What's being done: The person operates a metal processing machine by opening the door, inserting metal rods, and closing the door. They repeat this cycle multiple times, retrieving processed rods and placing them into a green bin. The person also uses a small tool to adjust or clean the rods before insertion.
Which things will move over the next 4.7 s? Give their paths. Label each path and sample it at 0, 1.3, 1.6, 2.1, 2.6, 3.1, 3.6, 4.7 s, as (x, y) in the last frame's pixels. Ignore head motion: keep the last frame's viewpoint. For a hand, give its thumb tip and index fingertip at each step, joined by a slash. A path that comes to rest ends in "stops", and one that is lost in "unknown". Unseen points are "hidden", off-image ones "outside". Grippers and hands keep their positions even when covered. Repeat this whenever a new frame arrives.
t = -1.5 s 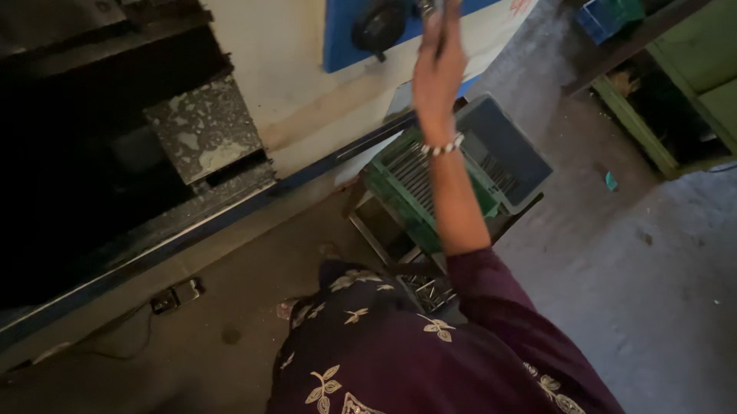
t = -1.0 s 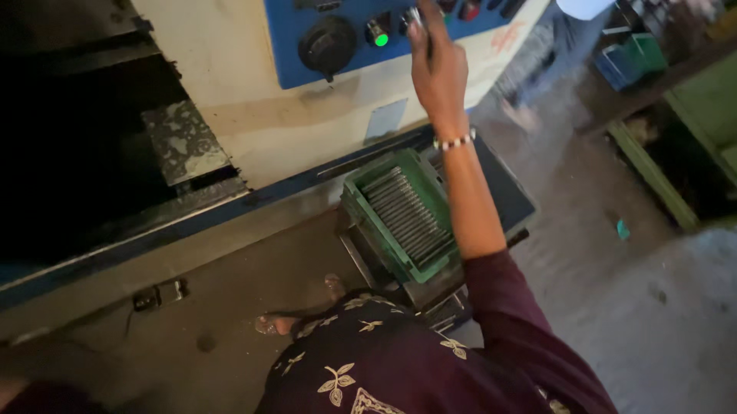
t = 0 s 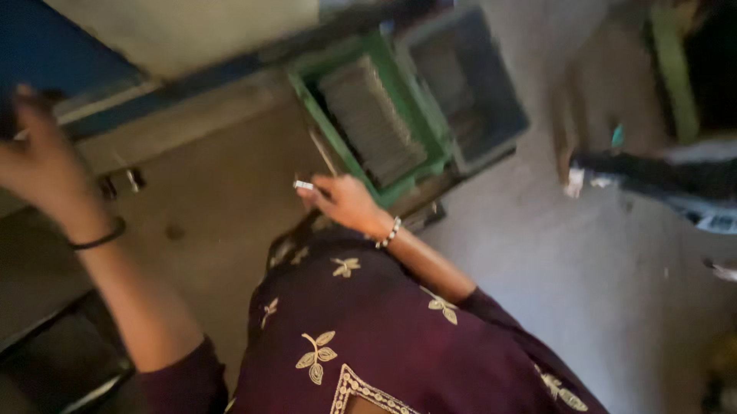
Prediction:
machined steel rod: (313, 189) (389, 238) (382, 250) (388, 246) (391, 242) (388, 240) (422, 214) (203, 392)
small flat metal gauge: hidden (360, 239) (367, 249) (376, 247) (365, 242) (379, 246) (373, 217) hidden
worn blue sliding machine door: (52, 52) hidden hidden hidden hidden hidden hidden outside
left hand: (33, 95)/(39, 98) (358, 229)/(360, 227) (361, 236)/(362, 234) (371, 230)/(377, 231) (365, 226)/(370, 225) (377, 228)/(382, 231) (374, 216)/(371, 208) (191, 412)/(189, 401)
right hand: (303, 193)/(316, 199) (385, 241)/(386, 236) (378, 250)/(379, 245) (382, 247)/(383, 241) (384, 245)/(385, 237) (383, 244)/(385, 237) (421, 222)/(417, 210) (202, 399)/(195, 396)

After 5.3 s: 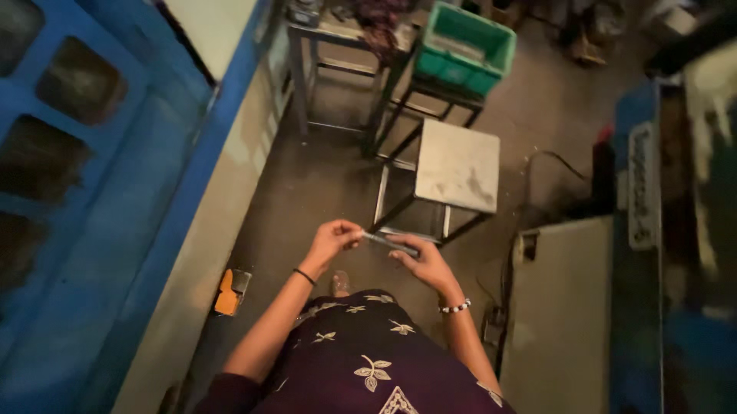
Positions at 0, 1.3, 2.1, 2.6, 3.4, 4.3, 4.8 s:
machined steel rod: (389, 243) (300, 31) outside (161, 8) (153, 55) (167, 63) (154, 57)
left hand: (358, 233)/(360, 231) (263, 159)/(273, 116) (320, 164)/(270, 107) (307, 203)/(255, 142) outside outside outside
right hand: (392, 259)/(387, 242) (293, 24)/(276, 26) outside outside (121, 54)/(54, 45) (133, 27)/(83, 35) (117, 31)/(68, 37)

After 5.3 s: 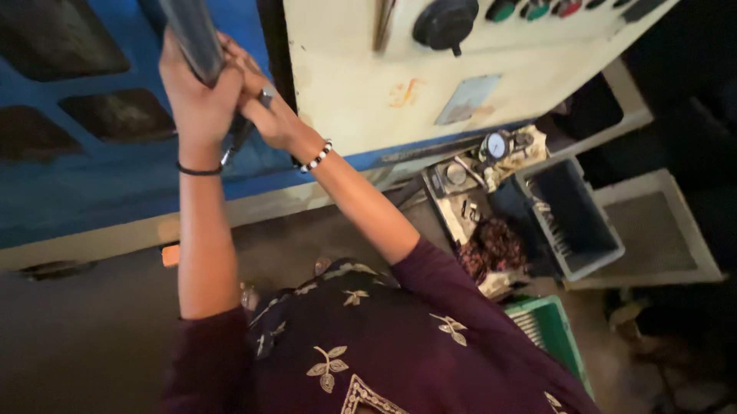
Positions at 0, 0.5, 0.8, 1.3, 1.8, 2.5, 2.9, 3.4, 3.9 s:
left hand: (231, 63)/(216, 39) (239, 58)/(225, 40) (234, 51)/(218, 42) (235, 54)/(217, 38) (249, 43)/(226, 39) (255, 47)/(233, 42) (250, 46)/(232, 46) (240, 59)/(215, 51) (238, 60)/(217, 55)
right hand: (239, 102)/(208, 53) (242, 102)/(210, 61) (238, 100)/(208, 59) (239, 100)/(213, 56) (246, 89)/(224, 53) (247, 88)/(223, 53) (243, 93)/(222, 61) (235, 109)/(211, 77) (237, 114)/(209, 78)

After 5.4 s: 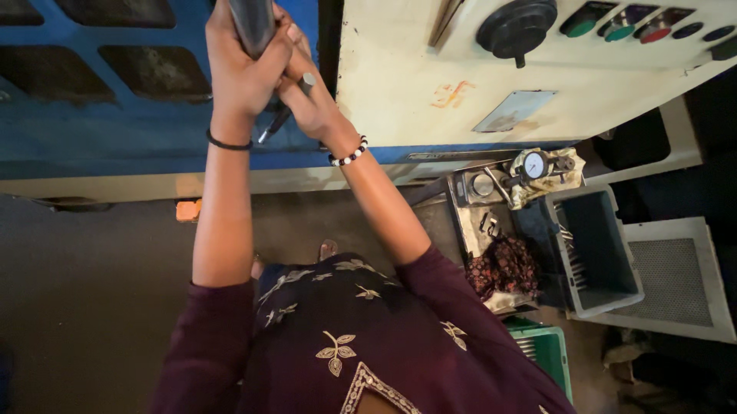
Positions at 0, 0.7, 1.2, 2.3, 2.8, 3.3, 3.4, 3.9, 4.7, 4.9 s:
machined steel rod: (284, 109) (284, 108) (282, 110) (281, 112) (281, 112) (281, 112) (281, 113) (294, 118) (313, 107) (312, 108)
left hand: (285, 28)/(269, 17) (282, 28)/(269, 17) (281, 29)/(266, 18) (281, 29)/(266, 21) (281, 29)/(266, 26) (276, 35)/(264, 23) (277, 36)/(264, 22) (294, 37)/(279, 18) (318, 39)/(305, 9) (318, 40)/(304, 0)
right hand: (276, 81)/(258, 33) (277, 83)/(258, 33) (276, 87)/(256, 36) (276, 88)/(253, 37) (274, 87)/(256, 45) (274, 86)/(255, 43) (275, 87)/(256, 45) (288, 85)/(273, 50) (316, 77)/(303, 49) (320, 76)/(306, 48)

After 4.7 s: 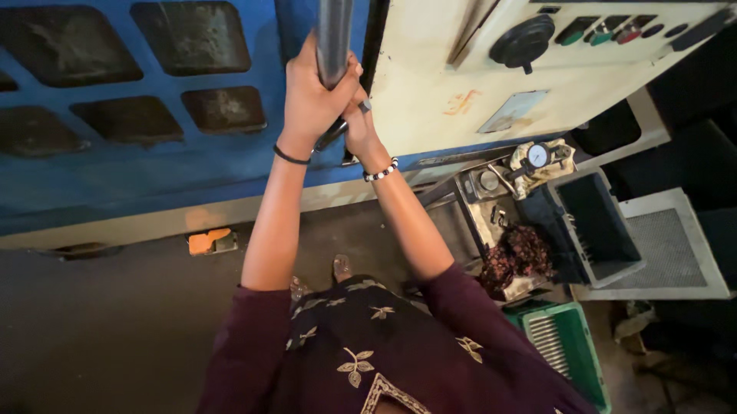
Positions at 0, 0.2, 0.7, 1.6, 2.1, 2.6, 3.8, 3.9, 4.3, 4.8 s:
machined steel rod: (341, 124) (341, 125) (330, 129) (321, 131) (313, 137) (306, 139) (298, 141) (297, 141) (296, 142) (303, 141)
left hand: (357, 64)/(346, 40) (357, 65)/(345, 33) (339, 66)/(330, 34) (330, 64)/(321, 40) (318, 70)/(307, 50) (311, 70)/(298, 56) (298, 73)/(287, 60) (299, 71)/(288, 58) (301, 69)/(289, 54) (308, 72)/(295, 55)
right hand: (344, 98)/(327, 75) (347, 96)/(330, 73) (330, 101)/(315, 74) (322, 95)/(305, 61) (308, 106)/(293, 73) (298, 110)/(281, 71) (284, 116)/(268, 71) (283, 115)/(268, 70) (283, 115)/(270, 67) (297, 107)/(284, 75)

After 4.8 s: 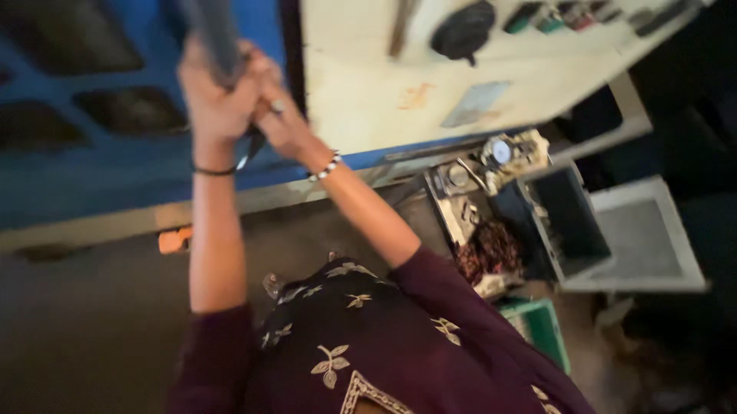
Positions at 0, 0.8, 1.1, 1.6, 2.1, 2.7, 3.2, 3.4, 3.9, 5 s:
machined steel rod: (258, 136) (273, 127) (271, 128) (267, 131) (259, 137) (288, 122) (306, 124) (303, 129) (287, 150) (285, 164)
blue windowed sliding door with steel handle: (71, 38) (71, 38) (71, 38) (71, 38) (71, 38) (71, 38) (71, 38) (71, 38) (71, 38) outside
left hand: (253, 63)/(238, 44) (272, 50)/(251, 34) (271, 49)/(251, 33) (265, 53)/(244, 39) (251, 63)/(235, 48) (292, 46)/(268, 32) (306, 59)/(283, 31) (302, 65)/(279, 25) (286, 87)/(278, 68) (247, 99)/(230, 83)
right hand: (250, 99)/(232, 66) (271, 95)/(252, 69) (270, 97)/(249, 61) (259, 98)/(246, 59) (245, 107)/(228, 63) (295, 85)/(280, 51) (319, 94)/(306, 69) (314, 101)/(300, 80) (291, 125)/(277, 79) (242, 151)/(238, 117)

